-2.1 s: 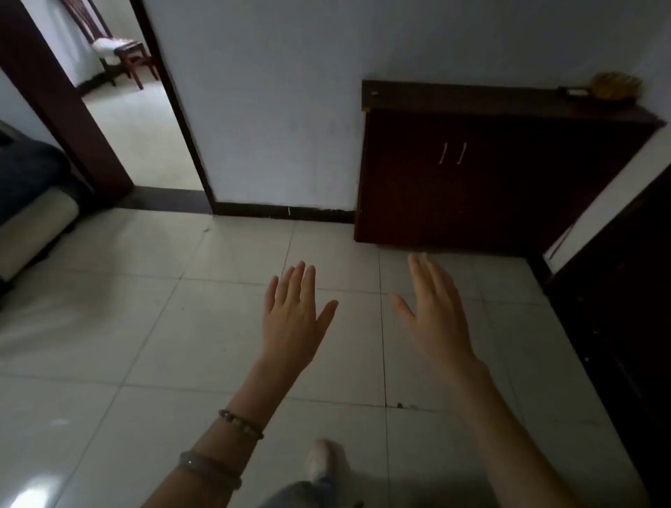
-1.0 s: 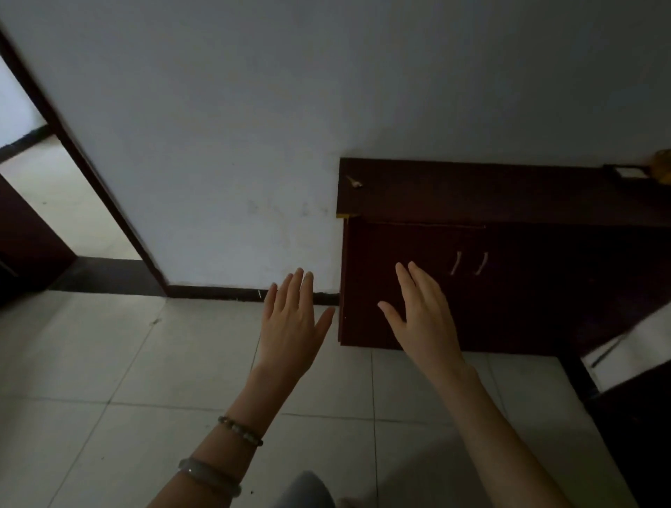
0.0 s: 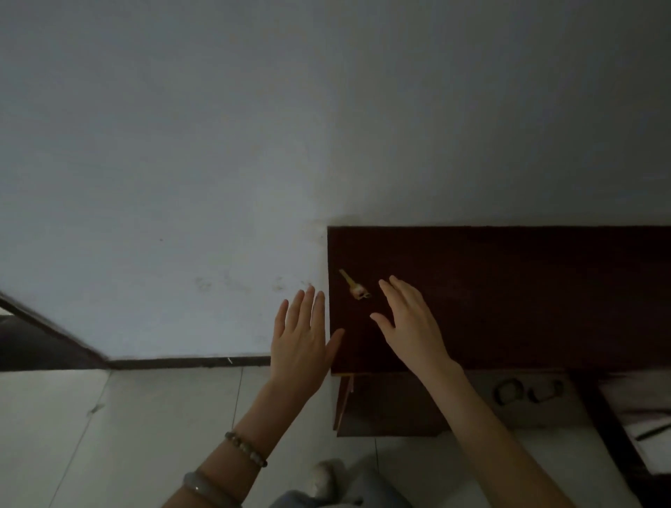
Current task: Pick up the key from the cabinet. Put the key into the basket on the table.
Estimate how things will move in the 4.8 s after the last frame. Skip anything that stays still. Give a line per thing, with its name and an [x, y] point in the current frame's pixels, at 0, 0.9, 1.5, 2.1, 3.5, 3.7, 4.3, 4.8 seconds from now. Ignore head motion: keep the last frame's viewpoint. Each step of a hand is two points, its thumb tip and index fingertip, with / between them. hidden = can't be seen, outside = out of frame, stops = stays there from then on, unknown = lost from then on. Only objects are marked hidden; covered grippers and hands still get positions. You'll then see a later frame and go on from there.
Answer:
brass-colored key: [355, 286] [361, 283] [464, 314] outside outside outside outside outside
left hand: [341, 329]/[316, 297] [340, 310]/[316, 280] [419, 309]/[399, 272] [662, 404]/[635, 348] outside outside outside outside
right hand: [373, 313]/[382, 278] [366, 277]/[362, 273] [468, 288]/[464, 287] outside outside outside outside outside

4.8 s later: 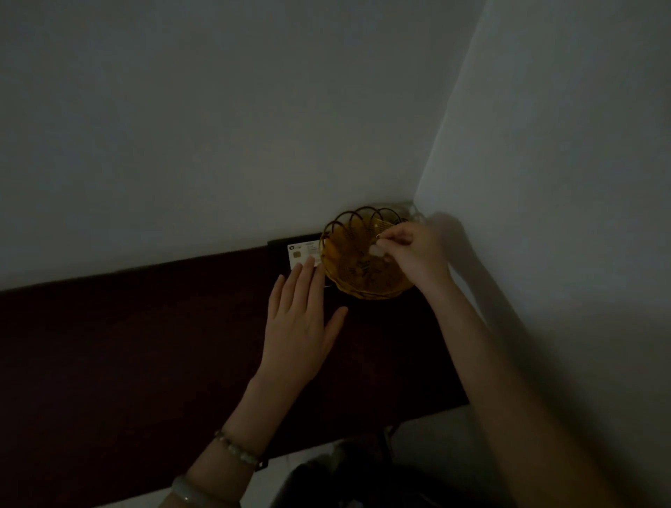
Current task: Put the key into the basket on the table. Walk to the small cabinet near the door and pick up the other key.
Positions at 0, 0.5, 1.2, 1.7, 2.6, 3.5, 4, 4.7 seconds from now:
brass-colored key: [375, 252] [370, 260] [367, 267] [367, 267] hidden hidden hidden hidden
left hand: [341, 305]/[315, 266] [340, 311]/[316, 274] [340, 326]/[319, 278] [234, 434]/[224, 361] outside unknown
right hand: [378, 241]/[379, 238] [376, 254]/[375, 249] [368, 311]/[387, 265] [273, 434]/[306, 381] unknown

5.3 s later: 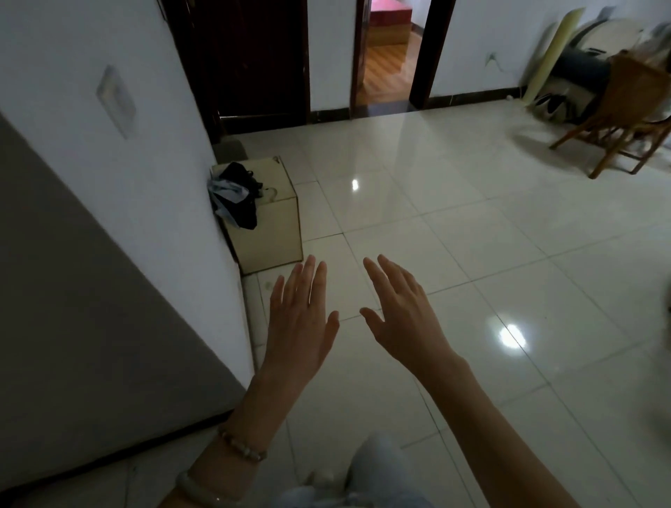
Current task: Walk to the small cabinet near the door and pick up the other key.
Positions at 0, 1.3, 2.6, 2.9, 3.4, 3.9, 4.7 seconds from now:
silver key: [278, 160] [278, 160] [278, 160] [278, 160] [278, 160] [273, 157] [278, 74]
left hand: [338, 307]/[319, 262] [335, 117]/[321, 100] [286, 98]/[272, 95] [281, 113]/[266, 110] [284, 155]/[270, 154] [282, 162]/[269, 161] [288, 97]/[277, 99]
right hand: [360, 310]/[367, 257] [348, 111]/[344, 88] [288, 88]/[277, 83] [282, 107]/[274, 106] [281, 147]/[274, 148] [277, 154]/[276, 155] [272, 70]/[274, 65]

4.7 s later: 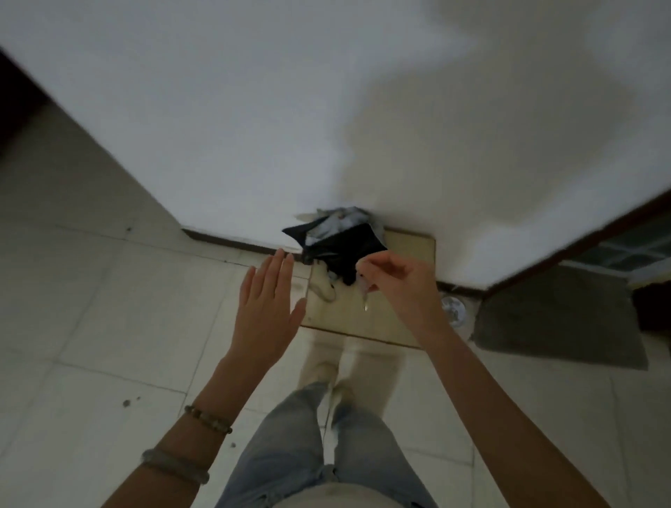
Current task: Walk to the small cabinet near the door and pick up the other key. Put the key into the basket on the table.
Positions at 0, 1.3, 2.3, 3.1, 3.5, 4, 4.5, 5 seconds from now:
silver key: [364, 289] outside outside outside outside outside outside outside
left hand: [303, 296]/[286, 258] outside outside outside outside outside outside outside
right hand: [360, 266]/[358, 266] outside outside outside outside outside outside outside

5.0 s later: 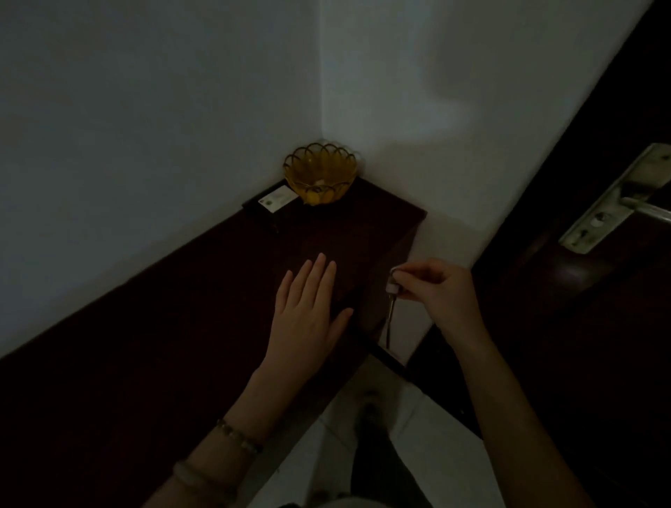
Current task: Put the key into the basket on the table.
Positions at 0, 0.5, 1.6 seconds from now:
silver key: [392, 292] [369, 167] [320, 186]
left hand: [348, 310]/[328, 264] [339, 204]/[317, 177] [315, 199]/[292, 177]
right hand: [395, 274]/[394, 269] [370, 154]/[367, 149] [319, 181]/[322, 178]

